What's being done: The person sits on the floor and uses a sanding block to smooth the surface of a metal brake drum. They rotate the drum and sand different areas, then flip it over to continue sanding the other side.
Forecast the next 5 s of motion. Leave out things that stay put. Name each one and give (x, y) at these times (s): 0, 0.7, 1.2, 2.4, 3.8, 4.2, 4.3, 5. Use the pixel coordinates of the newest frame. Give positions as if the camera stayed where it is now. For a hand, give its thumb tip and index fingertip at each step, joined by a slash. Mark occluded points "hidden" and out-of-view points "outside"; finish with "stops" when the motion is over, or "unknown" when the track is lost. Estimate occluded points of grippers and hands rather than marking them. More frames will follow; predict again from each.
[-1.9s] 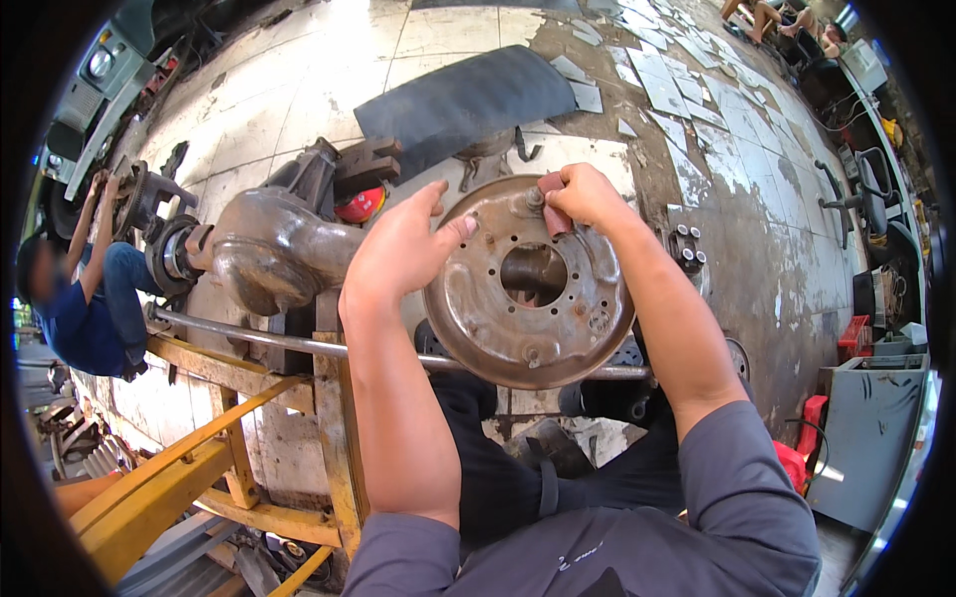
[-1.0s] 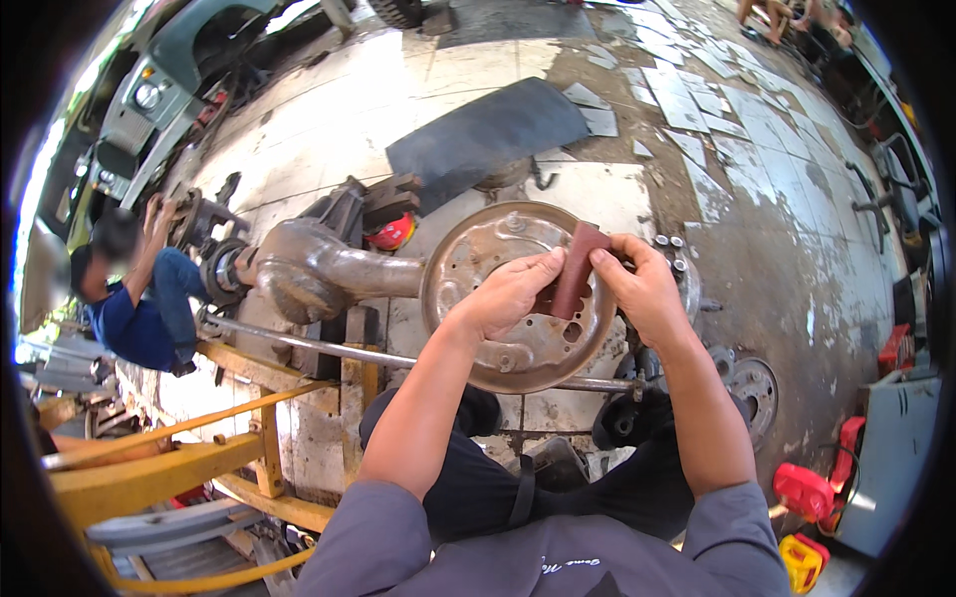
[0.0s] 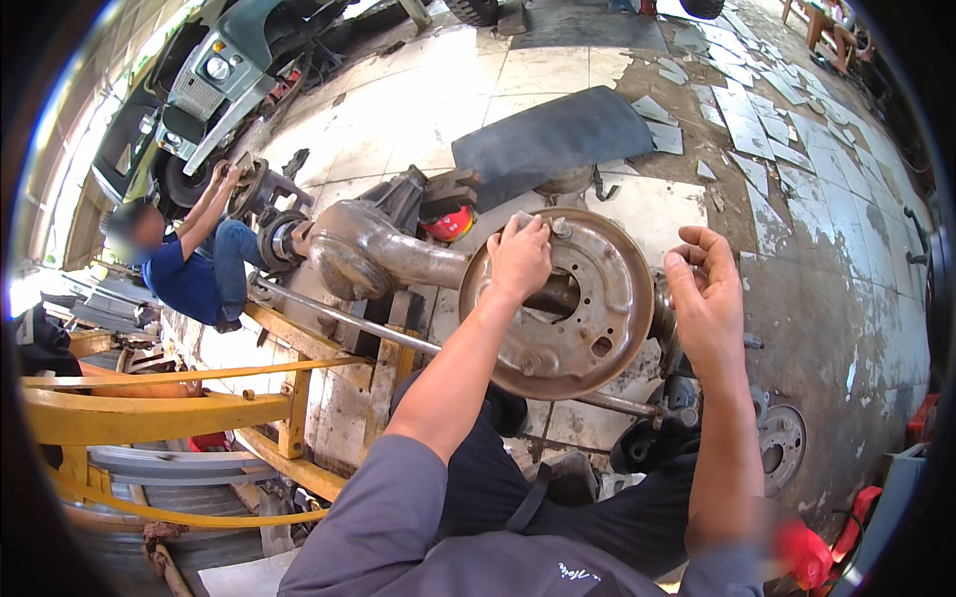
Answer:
reddish-brown sanding block: (524, 224) (529, 226) (538, 228) (528, 223) (528, 237) (536, 236) (530, 234) (538, 254)
left hand: (550, 249)/(547, 232) (547, 245)/(543, 231) (560, 246)/(551, 233) (573, 247)/(541, 220) (566, 256)/(550, 235) (554, 245)/(544, 232) (536, 239)/(527, 230) (536, 253)/(529, 258)
right hand: (672, 256)/(681, 235) (665, 260)/(678, 230) (665, 266)/(680, 233) (650, 277)/(669, 237) (660, 309)/(673, 273) (623, 333)/(632, 297) (569, 355)/(576, 316) (526, 361)/(549, 339)

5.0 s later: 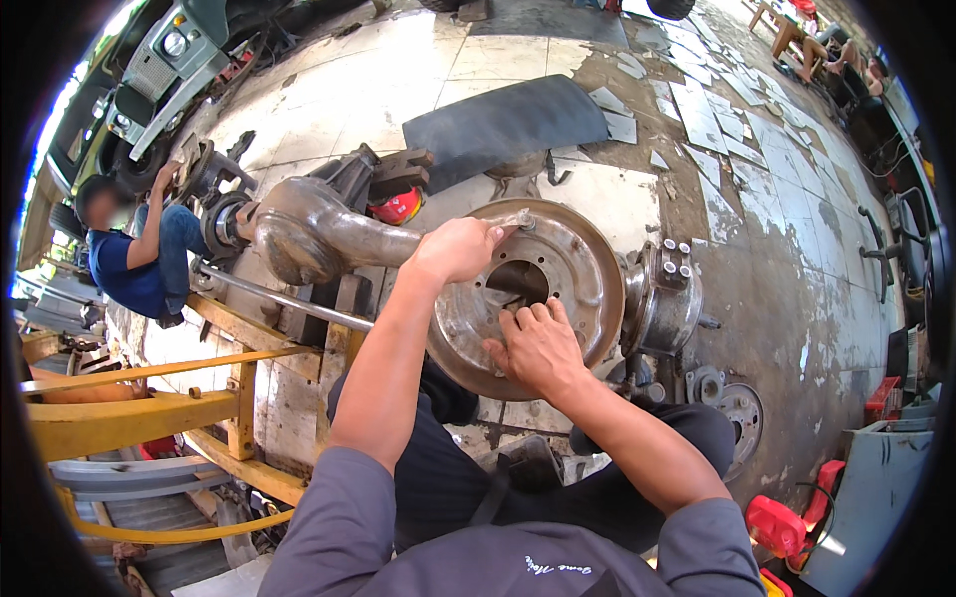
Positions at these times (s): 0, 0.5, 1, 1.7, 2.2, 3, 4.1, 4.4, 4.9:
reddish-brown sanding block: (499, 231) (503, 240) (506, 241) (450, 174) (508, 213) (507, 218) (499, 207) (510, 212) (516, 216)
left hand: (498, 231)/(489, 236) (496, 225)/(493, 233) (501, 242)/(491, 250) (456, 191)/(451, 176) (534, 253)/(517, 223) (547, 262)/(519, 226) (518, 233)/(511, 219) (531, 252)/(526, 229) (528, 250)/(523, 223)
right hand: (489, 342)/(510, 319) (506, 338)/(523, 302) (573, 296)/(587, 264) (580, 286)/(596, 255) (577, 294)/(592, 260) (566, 302)/(582, 268) (581, 291)/(598, 257) stops

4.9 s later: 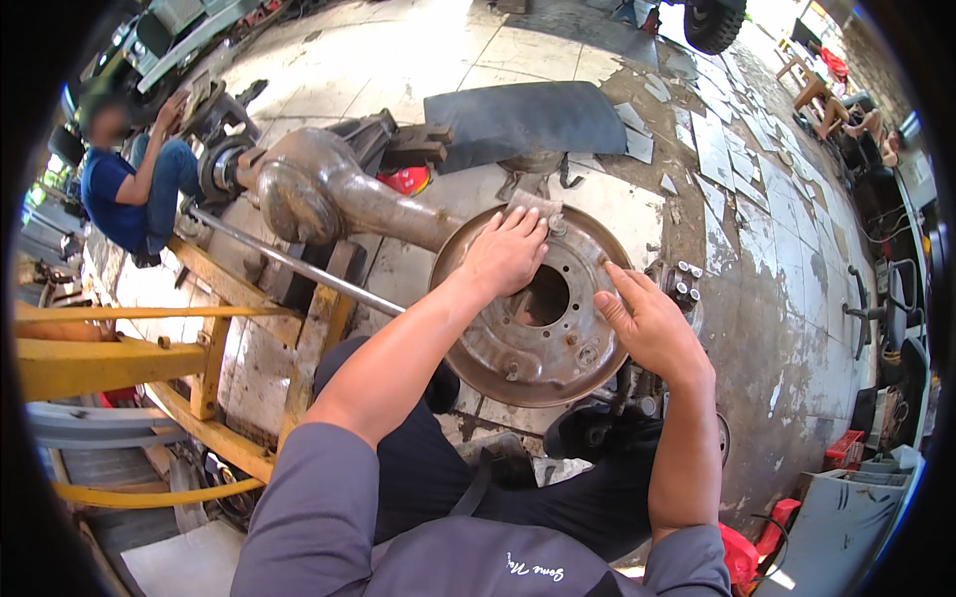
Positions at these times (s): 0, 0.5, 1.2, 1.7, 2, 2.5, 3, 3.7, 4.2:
reddish-brown sanding block: (533, 210) (548, 200) (564, 211) (547, 202) (551, 202) (568, 213) (572, 211) (557, 200) (515, 185)
left hand: (540, 246)/(538, 219) (556, 235)/(553, 206) (570, 251)/(569, 218) (555, 245)/(555, 213) (559, 242)/(556, 210) (571, 256)/(575, 226) (570, 250)/(575, 220) (562, 247)/(566, 216) (502, 206)/(496, 177)
right hand: (601, 296)/(617, 266) (610, 296)/(623, 265) (609, 301)/(623, 272) (610, 299)/(623, 270) (612, 300)/(624, 270) (605, 304)/(618, 273) (607, 303)/(619, 273) (608, 299)/(622, 269) (622, 285)/(634, 257)

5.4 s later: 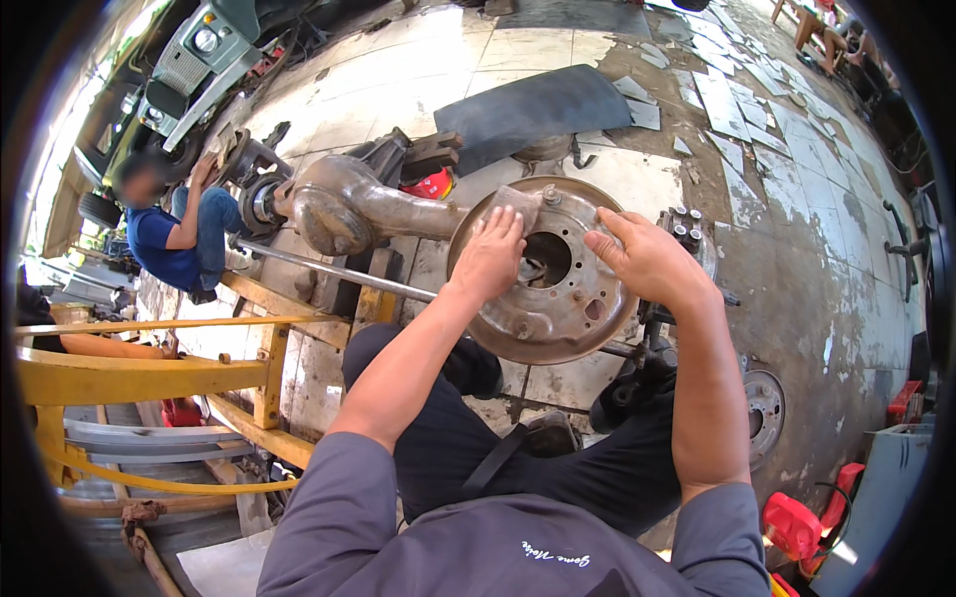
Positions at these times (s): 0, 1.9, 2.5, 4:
reddish-brown sanding block: (512, 209) (440, 202) (477, 238) (479, 217)
left hand: (521, 242)/(516, 215) (455, 225)/(444, 209) (515, 278)/(481, 235) (526, 259)/(489, 217)
right hand: (591, 234)/(606, 215) (628, 211)/(646, 199) (608, 210)/(627, 196) (598, 217)/(616, 209)

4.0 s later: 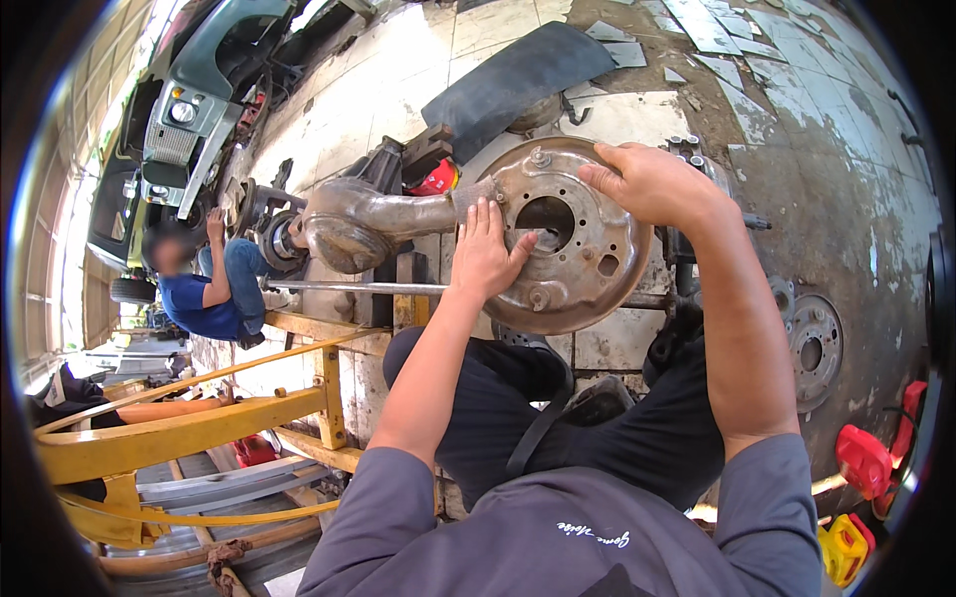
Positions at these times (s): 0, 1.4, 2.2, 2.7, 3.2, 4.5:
reddish-brown sanding block: (475, 201) (468, 189) (478, 228) (483, 207) (489, 229) (479, 222)
left hand: (531, 231)/(487, 199) (536, 226)/(484, 193) (529, 253)/(490, 226) (525, 228)/(496, 198) (543, 247)/(497, 213) (539, 239)/(495, 209)

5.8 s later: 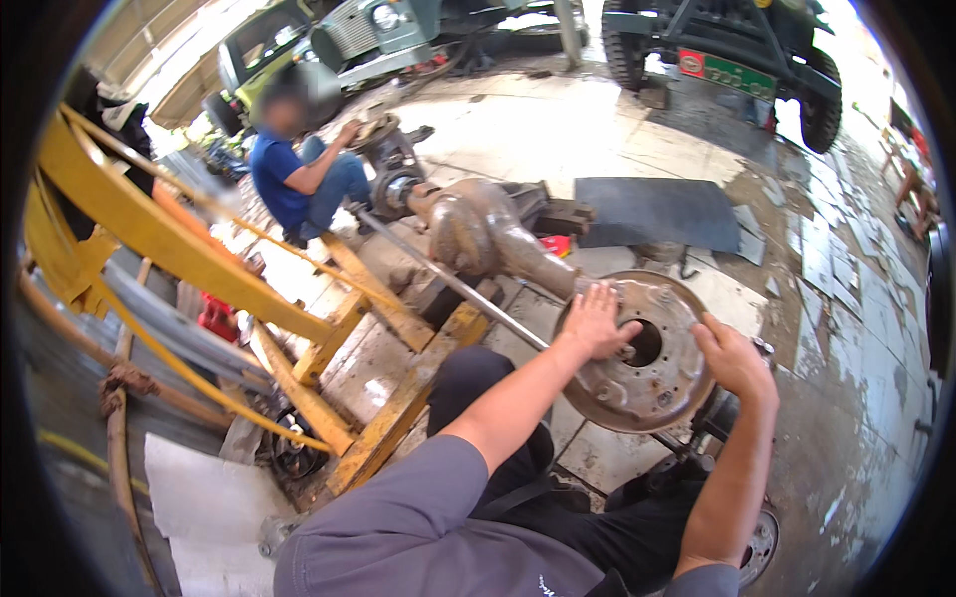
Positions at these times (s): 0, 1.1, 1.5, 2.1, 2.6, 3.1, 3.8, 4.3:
reddish-brown sanding block: (595, 290) (590, 281) (585, 291) (582, 311) (590, 305) (588, 314) (601, 301) hidden
left hand: (639, 329)/(609, 290) (629, 330)/(603, 279) (625, 340)/(599, 289) (617, 352)/(594, 309) (616, 361)/(601, 306) (619, 370)/(600, 315) (639, 354)/(616, 309) unknown
right hand: (696, 328)/(709, 319) (687, 330)/(701, 328) (681, 330)/(696, 326) (688, 331)/(700, 329) (685, 335)/(697, 335) (686, 335)/(699, 330) (683, 368)/(695, 353) (692, 347)/(708, 324)

